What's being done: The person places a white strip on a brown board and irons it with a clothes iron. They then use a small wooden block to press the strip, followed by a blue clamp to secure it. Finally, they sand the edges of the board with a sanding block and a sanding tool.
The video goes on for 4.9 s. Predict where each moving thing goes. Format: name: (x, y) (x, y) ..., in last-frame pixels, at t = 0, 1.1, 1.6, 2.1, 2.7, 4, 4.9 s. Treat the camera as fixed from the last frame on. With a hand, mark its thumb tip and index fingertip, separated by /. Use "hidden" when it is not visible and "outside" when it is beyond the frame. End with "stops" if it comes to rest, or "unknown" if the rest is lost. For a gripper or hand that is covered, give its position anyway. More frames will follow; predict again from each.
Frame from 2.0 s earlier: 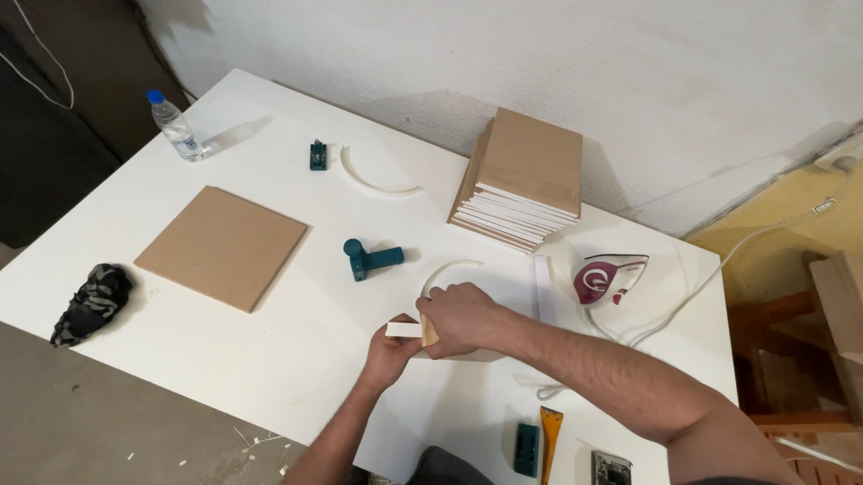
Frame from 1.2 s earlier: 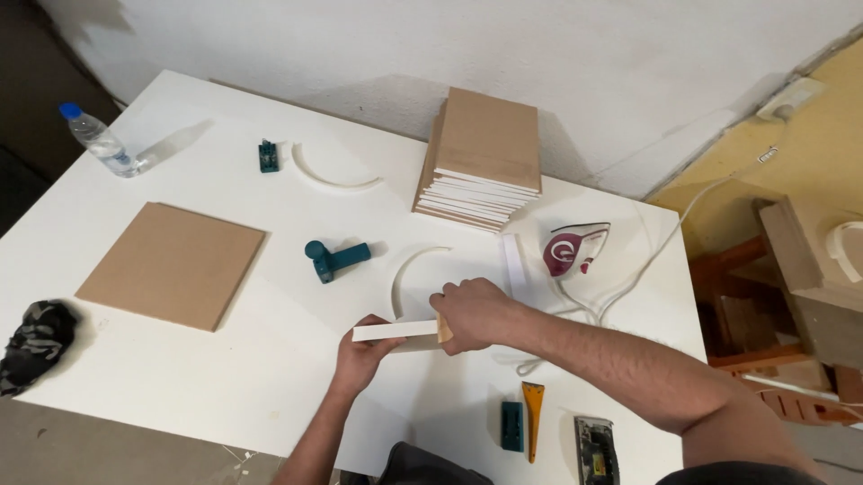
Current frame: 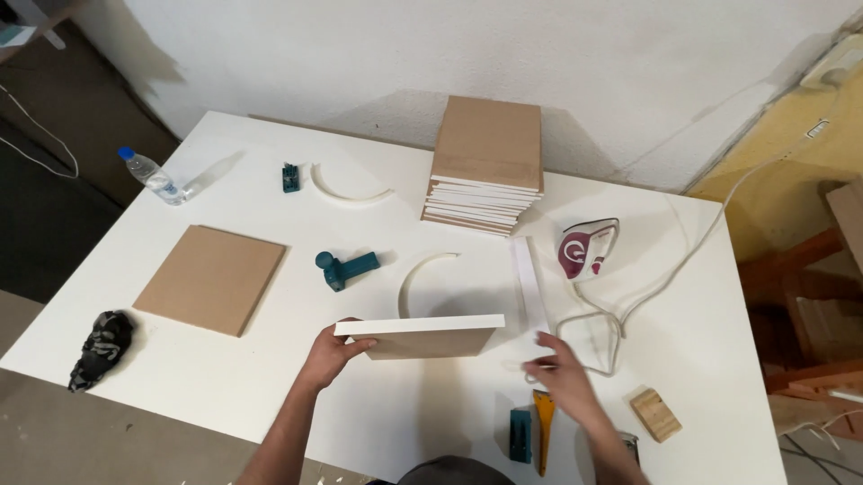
brown board with white edge strip: (423, 337) (409, 345) (414, 348) (420, 353) (408, 345) (416, 350) (416, 350)
teal clamp-like end cutter with round knob: (344, 268) (327, 280) (483, 291) (493, 321) (490, 336) (448, 305) (449, 303)
left hand: (374, 342)/(370, 331) (327, 295)/(317, 292) (472, 308)/(461, 304) (478, 334)/(468, 327) (468, 345)/(462, 330) (448, 304)/(455, 272) (463, 307)/(457, 272)
right hand: (524, 364)/(536, 335) (469, 356)/(470, 356) (469, 352)/(471, 355) (472, 351)/(478, 362) (480, 353)/(481, 361) (507, 343)/(492, 337) (421, 424)/(420, 427)

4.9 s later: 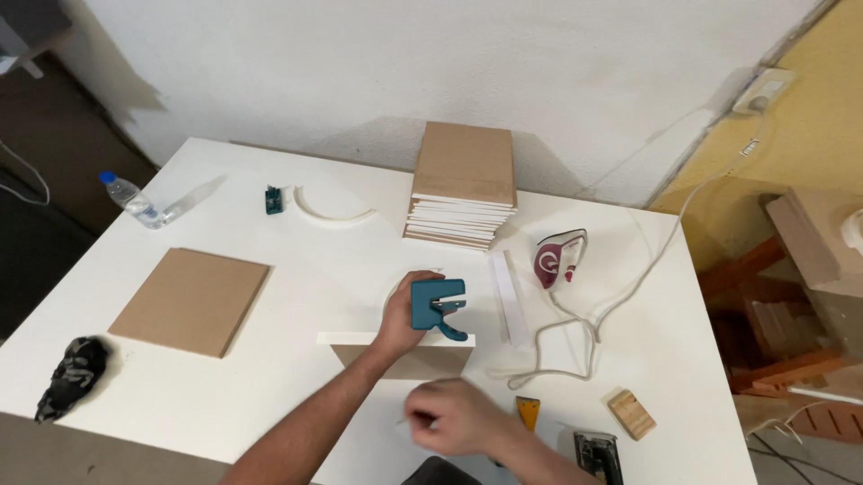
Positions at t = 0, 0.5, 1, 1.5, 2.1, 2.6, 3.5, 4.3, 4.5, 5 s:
teal clamp-like end cutter with round knob: (436, 306) (429, 295) (439, 270) (425, 375) (326, 350) (334, 332) (330, 329) (256, 359) (265, 363) (288, 363)
left hand: (448, 309)/(442, 276) (452, 302)/(441, 282) (443, 294)/(435, 275) (336, 349)/(354, 310) (340, 345)/(339, 331) (342, 345)/(342, 335) (335, 307)/(334, 322) (267, 376)/(214, 324) (286, 384)/(226, 360) (268, 374)/(264, 378)
right hand: (413, 420)/(412, 421) (365, 420)/(384, 420) (441, 297)/(450, 283) (431, 390)/(435, 359) (338, 368)/(342, 346) (348, 341)/(352, 316) (346, 350)/(356, 329) (331, 343)/(350, 333) (370, 354)/(372, 342) (368, 351)/(370, 327)

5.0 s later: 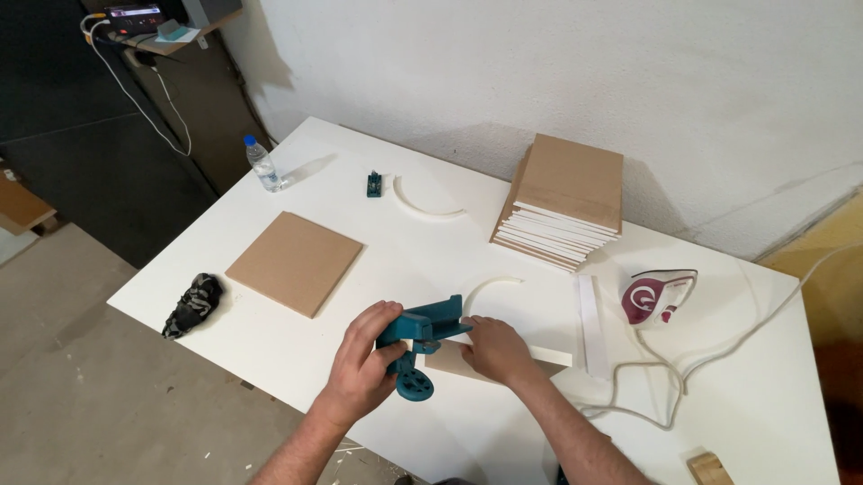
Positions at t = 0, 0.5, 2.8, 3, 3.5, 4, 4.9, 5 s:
brown board with white edge strip: (492, 360) (491, 353) outside outside outside (474, 439) (486, 442) (486, 442)
teal clamp-like end cutter with round knob: (419, 337) (299, 352) hidden hidden hidden hidden hidden hidden
teal rectangular edge trimmer: (564, 467) (564, 467) (564, 467) (564, 467) (564, 467) (564, 467) outside outside
left hand: (398, 343)/(401, 345) (296, 356)/(290, 355) unknown
right hand: (461, 345)/(463, 323) (464, 346)/(471, 340) outside outside outside outside outside outside

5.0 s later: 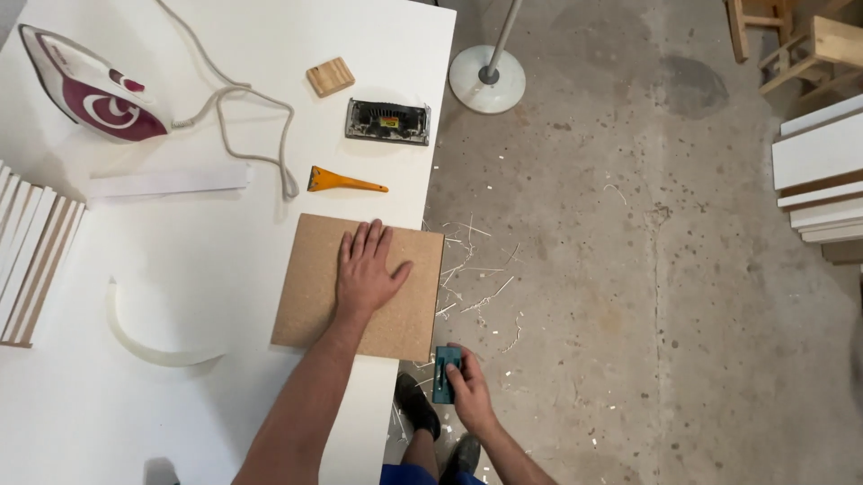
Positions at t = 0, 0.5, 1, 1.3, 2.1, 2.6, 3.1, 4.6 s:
teal rectangular edge trimmer: (446, 375) (436, 361) (450, 247) (492, 197) (438, 366) (448, 261) (496, 227) (470, 365)
left hand: (411, 262)/(389, 224) (412, 263)/(391, 226) (413, 264)/(391, 231) (413, 264)/(390, 230) (412, 264)/(392, 227) (413, 264)/(392, 231) (411, 263)/(393, 234) (438, 234)/(424, 214)
right hand: (451, 364)/(448, 347) (439, 349)/(439, 333) (451, 237)/(456, 225) (494, 189)/(506, 182) (438, 357)/(440, 340) (443, 250)/(451, 240) (499, 212)/(509, 211) (471, 350)/(468, 337)

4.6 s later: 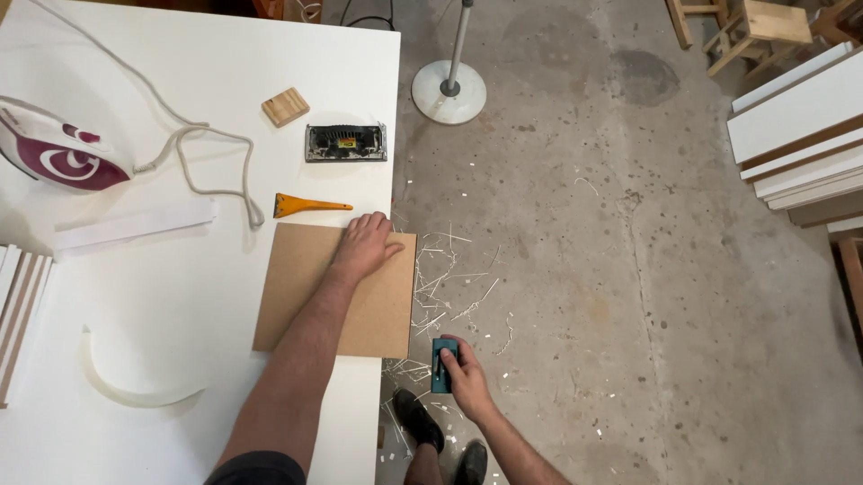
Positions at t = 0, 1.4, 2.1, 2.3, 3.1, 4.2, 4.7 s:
teal rectangular edge trimmer: (444, 365) (428, 219) (420, 372) (416, 361) (466, 213) (330, 186) (330, 186)
black hand sander: (345, 143) (345, 143) (345, 143) (345, 143) (345, 143) (363, 122) (433, 352)
left hand: (403, 243)/(388, 226) (392, 256)/(376, 236) (391, 258)/(372, 233) (390, 257)/(372, 232) (390, 257)/(375, 237) (386, 253)/(365, 231) (381, 252)/(369, 234)
right hand: (445, 351)/(442, 339) (430, 207)/(434, 208) (422, 357)/(419, 348) (417, 346)/(416, 339) (461, 205)/(476, 195) (368, 120)/(376, 119) (445, 333)/(445, 331)

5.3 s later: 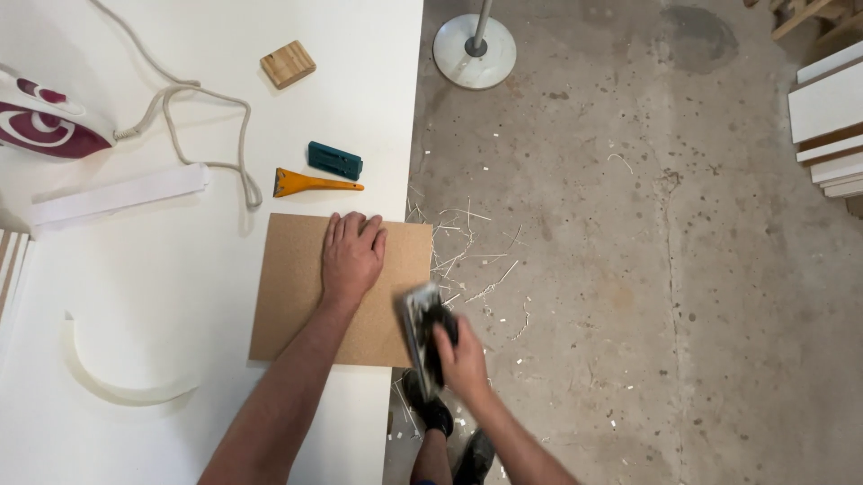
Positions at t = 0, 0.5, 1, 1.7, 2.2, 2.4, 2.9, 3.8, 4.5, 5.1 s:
black hand sander: (427, 337) (427, 370) (431, 320) (431, 360) (440, 295) (391, 121) (370, 120) stops
orange scraper: (313, 183) (313, 183) (313, 183) (313, 183) (313, 183) (313, 183) (302, 183) (409, 405) (420, 352) (432, 261)
right hand: (436, 314)/(440, 311) (431, 347)/(437, 349) (439, 312)/(443, 313) (439, 329)/(443, 329) (439, 282)/(453, 282) (392, 116)/(410, 110) (317, 192)/(320, 181) (408, 401)/(400, 410) (419, 344)/(412, 352) (433, 251)/(424, 255)

